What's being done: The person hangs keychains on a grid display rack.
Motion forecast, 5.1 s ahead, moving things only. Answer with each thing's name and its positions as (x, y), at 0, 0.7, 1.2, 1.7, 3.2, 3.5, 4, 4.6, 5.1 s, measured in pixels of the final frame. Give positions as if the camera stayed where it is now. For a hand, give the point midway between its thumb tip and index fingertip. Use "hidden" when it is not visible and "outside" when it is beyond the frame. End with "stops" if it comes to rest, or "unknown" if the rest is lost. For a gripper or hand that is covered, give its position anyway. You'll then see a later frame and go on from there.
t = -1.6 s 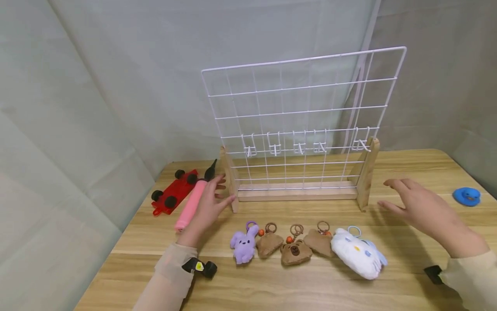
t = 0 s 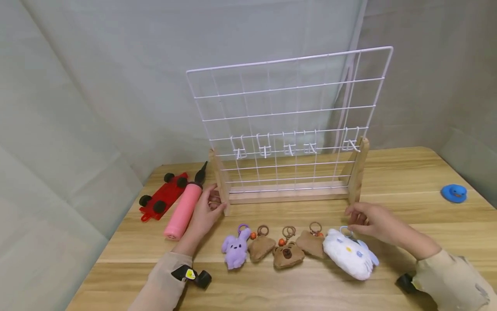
white cat plush keychain: (349, 255) (350, 255) (349, 255) (350, 255) (350, 255) (350, 256) (350, 255) (351, 252) (355, 224)
right hand: (340, 224) (336, 232) (338, 232) (339, 234) (341, 234) (343, 232) (346, 225) (349, 215) (355, 203)

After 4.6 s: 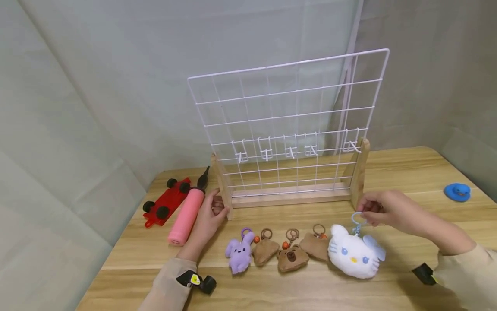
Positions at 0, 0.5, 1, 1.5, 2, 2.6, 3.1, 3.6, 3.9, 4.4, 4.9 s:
white cat plush keychain: (355, 253) (359, 225) (356, 214) (353, 191) (352, 183) (346, 181) stops
right hand: (353, 216) (358, 204) (359, 183) (359, 161) (359, 151) (354, 151) (355, 152) (362, 144) (360, 150) (344, 183) (323, 213)

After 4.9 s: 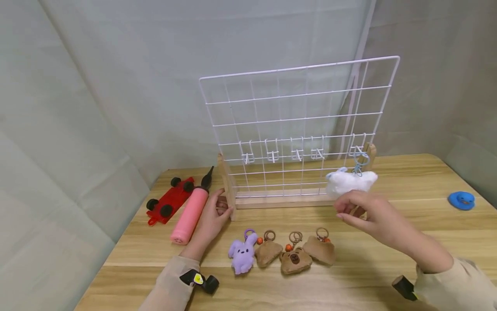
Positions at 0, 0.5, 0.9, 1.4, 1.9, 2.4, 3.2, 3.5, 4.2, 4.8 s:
brown plush keychain: (320, 250) (320, 250) (320, 250) (319, 250) (320, 251) (320, 251) (320, 251) (320, 250) (321, 250) (322, 233)
right hand: (329, 216) (319, 225) (316, 229) (313, 230) (314, 234) (316, 233) (318, 233) (320, 230) (322, 223) (323, 207)

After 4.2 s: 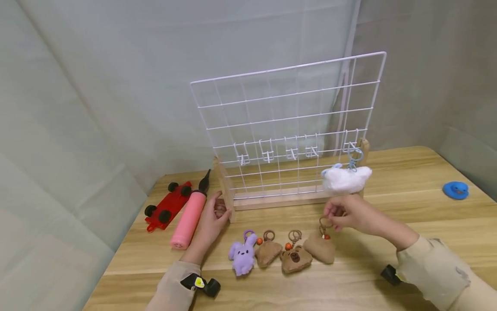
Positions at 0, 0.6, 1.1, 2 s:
brown plush keychain: (320, 247) (320, 230) (312, 204) (315, 180)
right hand: (319, 220) (320, 204) (313, 179) (316, 155)

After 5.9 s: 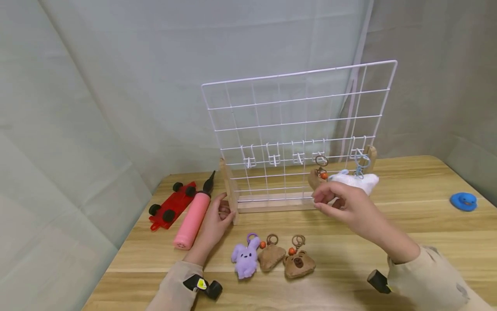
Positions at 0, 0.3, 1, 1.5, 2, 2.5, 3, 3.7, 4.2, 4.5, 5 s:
brown capybara face keychain: (299, 265) (299, 265) (299, 265) (299, 264) (299, 265) (299, 265) (299, 265) (300, 265) (300, 265) (300, 266) (299, 249)
right hand: (308, 204) (300, 214) (292, 231) (289, 238) (289, 241) (290, 242) (291, 241) (293, 241) (293, 238) (293, 236) (295, 226)

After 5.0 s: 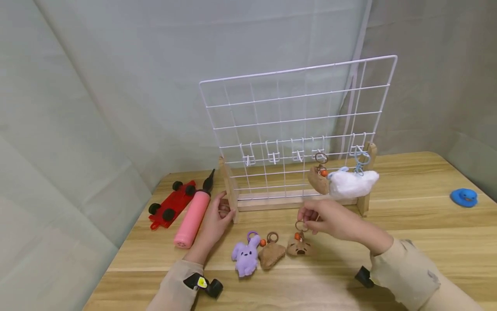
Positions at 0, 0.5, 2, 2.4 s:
brown capybara face keychain: (299, 247) (301, 232) (300, 188) (299, 184)
right hand: (295, 224) (295, 212) (298, 162) (296, 159)

